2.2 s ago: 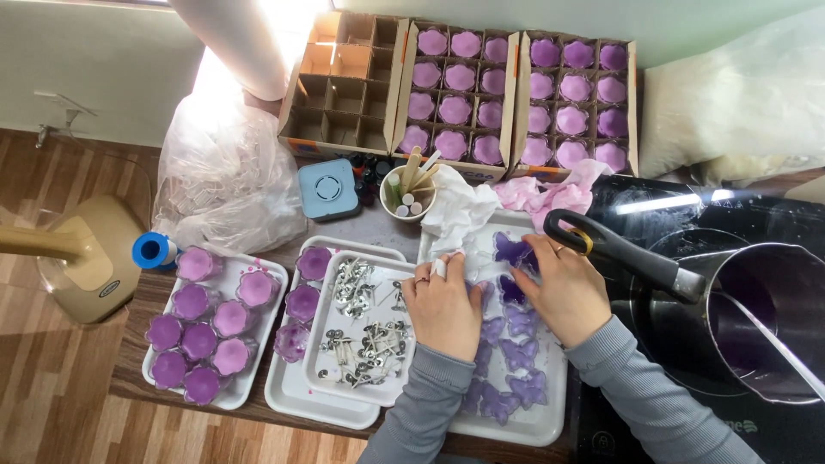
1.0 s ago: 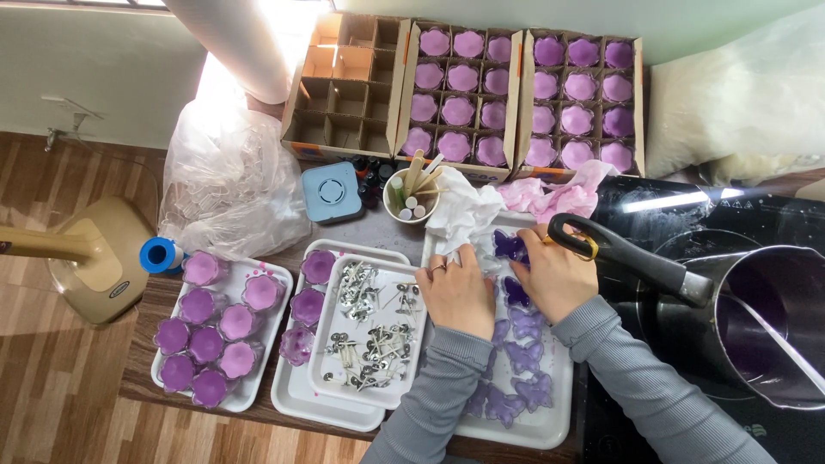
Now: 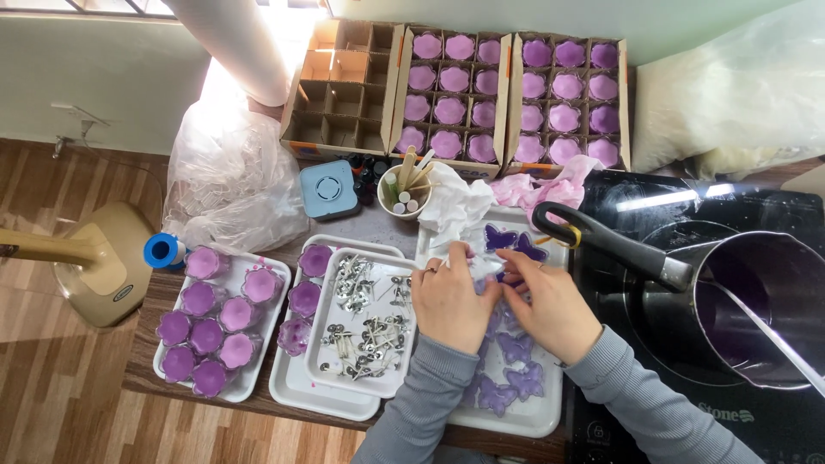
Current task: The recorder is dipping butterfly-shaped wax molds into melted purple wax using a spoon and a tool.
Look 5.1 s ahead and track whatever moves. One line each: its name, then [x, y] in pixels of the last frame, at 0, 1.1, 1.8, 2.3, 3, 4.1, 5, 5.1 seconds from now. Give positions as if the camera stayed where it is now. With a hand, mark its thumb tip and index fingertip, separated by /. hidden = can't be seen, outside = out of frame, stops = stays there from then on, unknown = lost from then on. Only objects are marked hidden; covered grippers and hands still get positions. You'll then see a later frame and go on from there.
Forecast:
clear butterfly-shaped mold: [486, 267] [664, 366] [754, 404] [757, 392] [745, 381] [691, 346] [732, 335] [737, 332]
long metal spoon: [770, 335] [770, 335] [770, 335] [757, 335] [752, 325] [725, 313] [782, 304] [792, 309]
left hand: [494, 284]/[467, 251] [687, 415]/[658, 335] [730, 427]/[740, 353] [751, 430]/[740, 357] [743, 422]/[725, 347] [682, 375]/[670, 316] [731, 368]/[705, 305] [735, 363]/[711, 300]
right hand: [506, 291]/[499, 253] [658, 402]/[673, 332] [774, 430]/[744, 369] outside outside outside outside outside

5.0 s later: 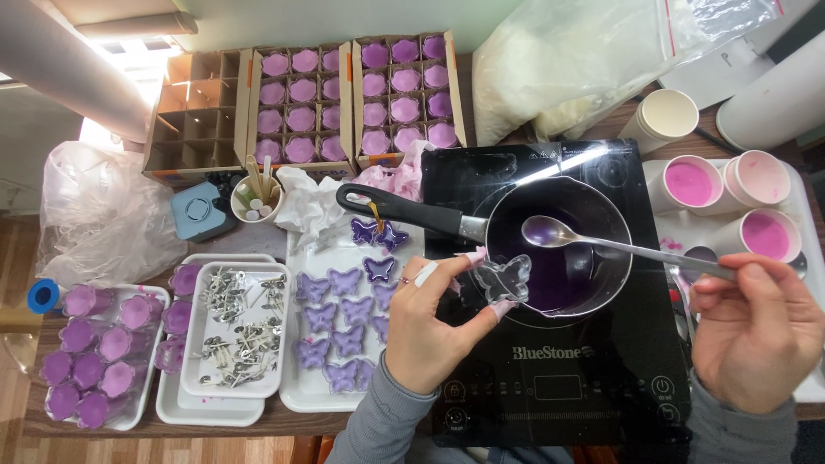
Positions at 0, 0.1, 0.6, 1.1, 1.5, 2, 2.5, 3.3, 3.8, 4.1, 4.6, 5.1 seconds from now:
clear butterfly-shaped mold: [503, 278] [507, 275] [514, 272] [491, 272] [484, 274] [477, 272] [504, 272] [510, 270] [503, 272] [488, 266] [481, 267] [493, 270]
long metal spoon: [634, 250] [643, 253] [630, 296] [634, 248] [596, 255] [583, 266] [639, 246] [630, 295] [659, 245] [600, 243] [568, 271] [617, 243]
left hand: [505, 309]/[478, 256] [509, 304]/[482, 251] [513, 303]/[489, 246] [496, 300]/[466, 250] [488, 305]/[459, 253] [481, 300]/[452, 251] [506, 299]/[481, 246] [514, 293]/[489, 240] [507, 303]/[479, 251] [490, 294]/[462, 246] [483, 294]/[452, 246] [499, 299]/[467, 250]
right hand: [751, 276]/[732, 277] [771, 280]/[748, 283] [784, 323]/[752, 318] [742, 270]/[724, 265] [655, 263]/[645, 259] [673, 270]/[653, 269] [761, 272]/[739, 274] [788, 332]/[759, 328] [785, 277]/[759, 280] [679, 253]/[668, 252] [657, 265]/[639, 265] [723, 256]/[702, 260]

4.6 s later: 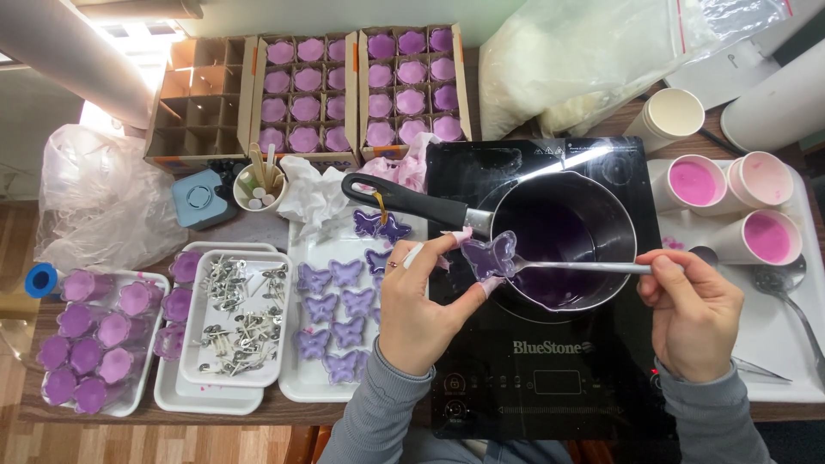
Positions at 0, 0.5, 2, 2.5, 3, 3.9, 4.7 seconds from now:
clear butterfly-shaped mold: [490, 256] [503, 259] [502, 252] [499, 252] [501, 255] [514, 257] [502, 249]
long metal spoon: [574, 266] [623, 239] [625, 238] [580, 263] [599, 240] [628, 259] [632, 234]
left hand: [491, 283]/[462, 235] [508, 289]/[477, 239] [508, 282]/[480, 232] [503, 282]/[474, 232] [506, 285]/[477, 235] [519, 283]/[498, 228] [505, 280]/[479, 230]
right hand: [663, 261]/[645, 260] [728, 253]/[708, 257] [722, 249]/[705, 251] [650, 255]/[635, 251] [701, 249]/[680, 249] [765, 265]/[743, 267] [747, 246]/[724, 249]

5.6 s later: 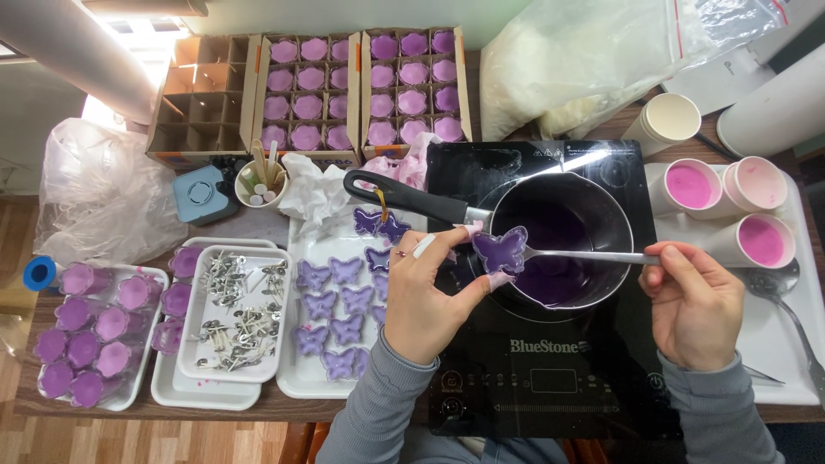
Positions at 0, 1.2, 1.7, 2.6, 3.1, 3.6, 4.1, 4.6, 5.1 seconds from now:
clear butterfly-shaped mold: [499, 251] [516, 259] [513, 255] [502, 256] [500, 257] [517, 261] [516, 264] [507, 260] [500, 257]
long metal spoon: [583, 255] [631, 264] [647, 239] [582, 261] [595, 250] [645, 236] [631, 277] [641, 235] [587, 254]
left hand: [501, 281]/[476, 232] [524, 282]/[499, 230] [519, 285]/[492, 234] [509, 286]/[480, 237] [506, 286]/[477, 238] [520, 290]/[495, 241] [524, 290]/[498, 239] [511, 290]/[484, 242] [502, 285]/[475, 239]
right hand: [674, 250]/[655, 251] [772, 281]/[749, 284] [780, 263]/[757, 270] [647, 253]/[632, 249] [693, 245]/[670, 248] [774, 245]/[748, 255] [776, 298]/[753, 298] [764, 250]/[749, 249] [651, 252]/[638, 249]

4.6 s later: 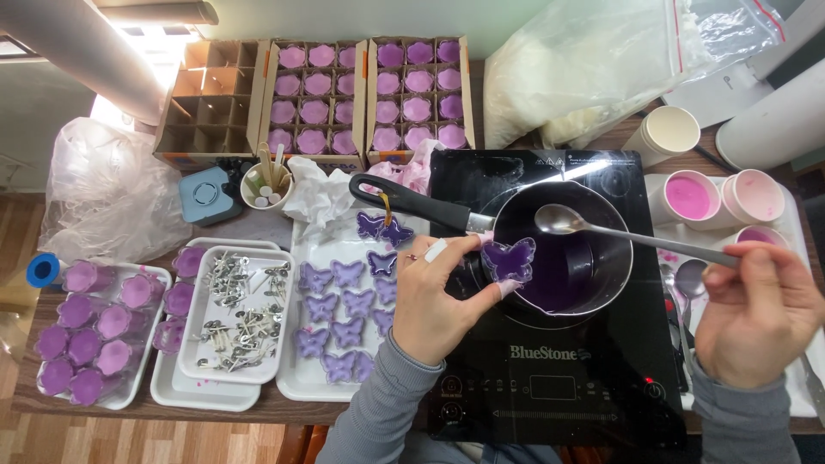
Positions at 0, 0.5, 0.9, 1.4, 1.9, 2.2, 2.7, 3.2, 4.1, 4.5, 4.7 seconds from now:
clear butterfly-shaped mold: [508, 259] [501, 256] [498, 255] [516, 261] [520, 264] [520, 264] [514, 262] [505, 264] [479, 283] [426, 302] [398, 306]
long metal spoon: [638, 238] [585, 257] [577, 261] [638, 235] [634, 267] [631, 295] [653, 243] [608, 251] [588, 246] stops
left hand: [511, 288]/[485, 241] [502, 284]/[476, 238] [503, 285]/[477, 237] [519, 289]/[493, 244] [527, 288]/[501, 241] [526, 288]/[499, 242] [515, 291]/[491, 243] [506, 292]/[482, 246] [477, 311]/[453, 265] [426, 330]/[403, 283] [399, 335]/[380, 287]
right hand: [756, 255]/[742, 254] [647, 255]/[635, 253] [670, 257]/[650, 258] [754, 245]/[734, 250] [771, 273]/[748, 277] [793, 339]/[759, 329] [772, 274]/[752, 274] [667, 262]/[659, 261] [564, 309]/[576, 278] [446, 334]/[436, 277] [415, 337]/[405, 286]

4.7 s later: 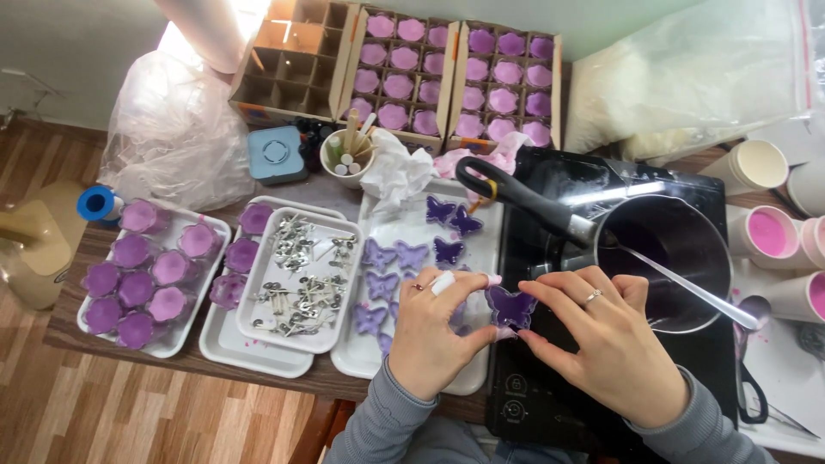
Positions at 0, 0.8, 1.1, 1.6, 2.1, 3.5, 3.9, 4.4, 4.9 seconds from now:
clear butterfly-shaped mold: [512, 307] [416, 240] [411, 219] stops
left hand: [506, 337]/[492, 284] [393, 269]/[383, 230] [388, 255]/[390, 227] [393, 252]/[396, 225] [388, 250]/[394, 225] [373, 248]/[372, 221] [372, 249]/[372, 218] [396, 245]/[395, 218] [399, 272]/[394, 237]
right hand: [526, 341]/[526, 288] [423, 264]/[427, 229] [420, 243]/[423, 209] [421, 236]/[425, 205] [422, 237]/[426, 207] [420, 239]/[420, 211] [420, 239]/[420, 212] [436, 265]/[437, 241] [436, 276]/[436, 252]

